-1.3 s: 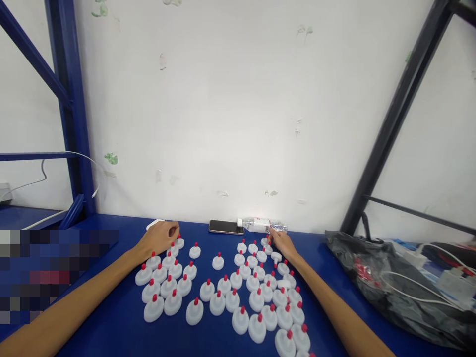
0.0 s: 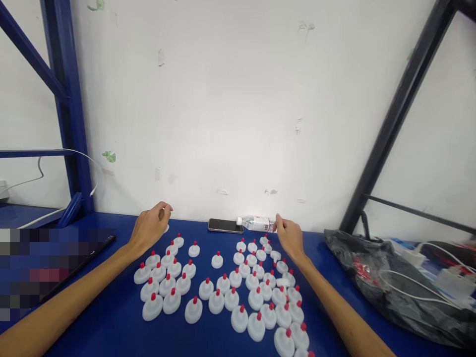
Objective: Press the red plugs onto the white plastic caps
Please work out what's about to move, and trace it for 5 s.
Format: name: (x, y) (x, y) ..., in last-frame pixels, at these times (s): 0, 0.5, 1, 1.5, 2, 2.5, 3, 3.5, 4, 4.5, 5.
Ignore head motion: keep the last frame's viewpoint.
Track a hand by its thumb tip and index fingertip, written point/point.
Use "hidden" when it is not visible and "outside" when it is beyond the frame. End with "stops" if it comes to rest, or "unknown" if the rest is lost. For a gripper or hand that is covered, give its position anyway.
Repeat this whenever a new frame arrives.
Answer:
white plastic cap: (161, 213) (172, 225) (187, 241) (206, 261) (224, 250) (223, 261) (224, 254) (227, 252) (229, 249) (266, 227) (273, 222)
small red plug: hidden hidden hidden hidden (215, 247) hidden hidden hidden (222, 258) hidden hidden
left hand: (175, 214)/(170, 210) (208, 251)/(205, 243) (215, 251)/(214, 244) (214, 247)/(213, 235) (216, 255)/(216, 246) (214, 262)/(213, 257) (222, 268)/(213, 267) (228, 259)/(211, 272) (229, 254)/(216, 270) (212, 247)/(196, 253) (208, 256)/(207, 249)
right hand: (265, 222)/(269, 223) (220, 259)/(220, 237) (208, 286)/(205, 260) (204, 298)/(190, 277) (221, 260)/(214, 258) (216, 267)/(217, 266) (235, 251)/(219, 263) (235, 246)/(224, 262) (240, 245)/(230, 261) (252, 232)/(257, 234) (259, 225)/(263, 220)

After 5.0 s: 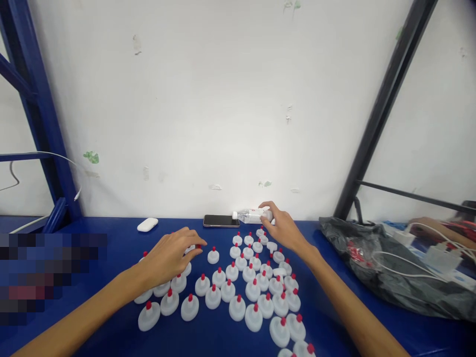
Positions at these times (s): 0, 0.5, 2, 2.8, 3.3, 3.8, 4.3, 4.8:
white plastic cap: (268, 214) (276, 222) (286, 247) hidden hidden hidden (285, 246) (285, 246)
white plastic cap: hidden hidden hidden (261, 233) (260, 228) (231, 235) (216, 251) (215, 255)
left hand: (204, 252)/(203, 246) (205, 260)/(200, 256) (207, 263)/(202, 260) (207, 262)/(203, 258) (207, 262)/(203, 259) (208, 254)/(204, 250) (214, 261)/(217, 235) (213, 256)/(222, 245)
right hand: (254, 218)/(258, 213) (263, 226)/(267, 220) (273, 243)/(275, 237) (255, 240)/(258, 234) (257, 224)/(261, 222) (232, 235)/(235, 235) (218, 249)/(222, 254) (220, 254)/(216, 258)

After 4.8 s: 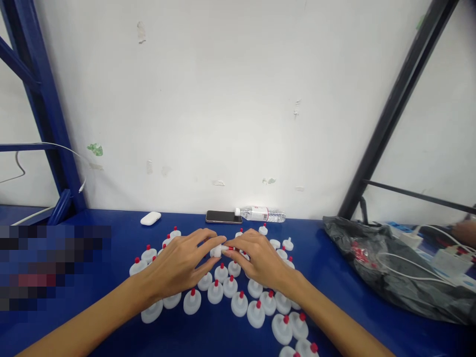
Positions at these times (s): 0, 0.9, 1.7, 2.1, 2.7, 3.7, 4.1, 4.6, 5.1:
white plastic cap: (218, 251) (213, 258) (214, 258) (217, 254) (220, 265) hidden hidden hidden hidden
left hand: (216, 252)/(225, 241) (228, 269)/(210, 270) (209, 259)/(216, 258) (215, 250)/(226, 248) (218, 260)/(220, 269) unknown
right hand: (223, 250)/(218, 253) (229, 251)/(222, 258) (223, 254)/(231, 269) (221, 257)/(228, 264) (224, 260)/(232, 267) (223, 269)/(232, 273) (225, 272)/(233, 275) (229, 266)/(234, 268) (226, 257)/(230, 265)

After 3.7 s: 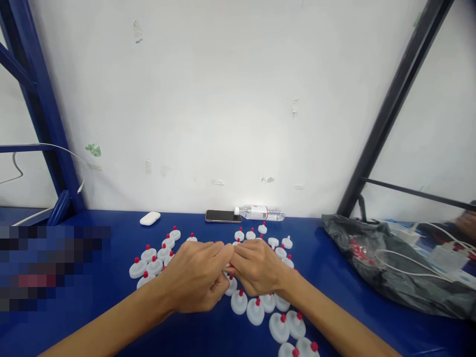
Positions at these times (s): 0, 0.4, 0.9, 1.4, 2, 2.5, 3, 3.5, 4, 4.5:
white plastic cap: hidden hidden hidden hidden (197, 229) (204, 237) (218, 252) (251, 221) (274, 239) (270, 245)
right hand: (223, 267)/(231, 271) (225, 270)/(233, 273) (229, 264)/(234, 266) (225, 255)/(230, 263) (236, 240)/(234, 239) (230, 250)/(229, 243) (219, 262)/(222, 255) (252, 226)/(259, 225) (272, 234)/(277, 227) (276, 235)/(280, 227)

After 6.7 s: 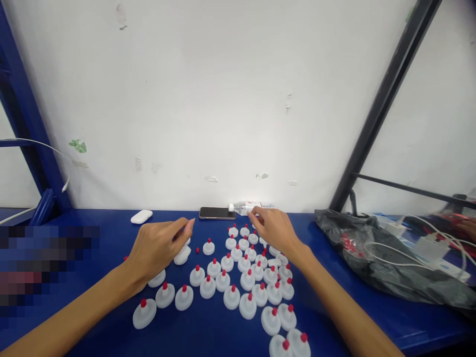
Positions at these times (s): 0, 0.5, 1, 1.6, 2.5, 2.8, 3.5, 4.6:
white plastic cap: (182, 255) (190, 259) (205, 248) (221, 237) (224, 239) (262, 207) (271, 211) hidden
left hand: (192, 226)/(180, 234) (201, 229)/(187, 242) unknown
right hand: (246, 223)/(251, 220) (211, 255)/(208, 240) (202, 262)/(204, 253) (216, 244)/(214, 232) (217, 243)/(213, 234) (252, 208)/(250, 201) (260, 212)/(264, 207) (277, 226)/(282, 221)

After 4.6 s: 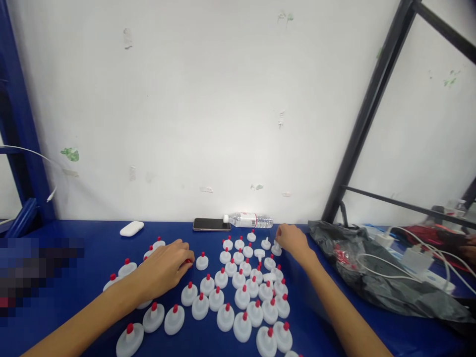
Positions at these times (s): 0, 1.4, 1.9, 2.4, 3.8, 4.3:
white plastic cap: hidden (236, 257) (210, 264) (209, 265) hidden (204, 246)
left hand: (193, 267)/(187, 264) (197, 266)/(191, 261) (208, 274)/(212, 258) (209, 268)/(215, 254) unknown
right hand: (273, 238)/(278, 233) (226, 249)/(232, 252) (207, 259)/(214, 263) (208, 260)/(210, 262) (225, 258)/(223, 256) (219, 261)/(220, 259)

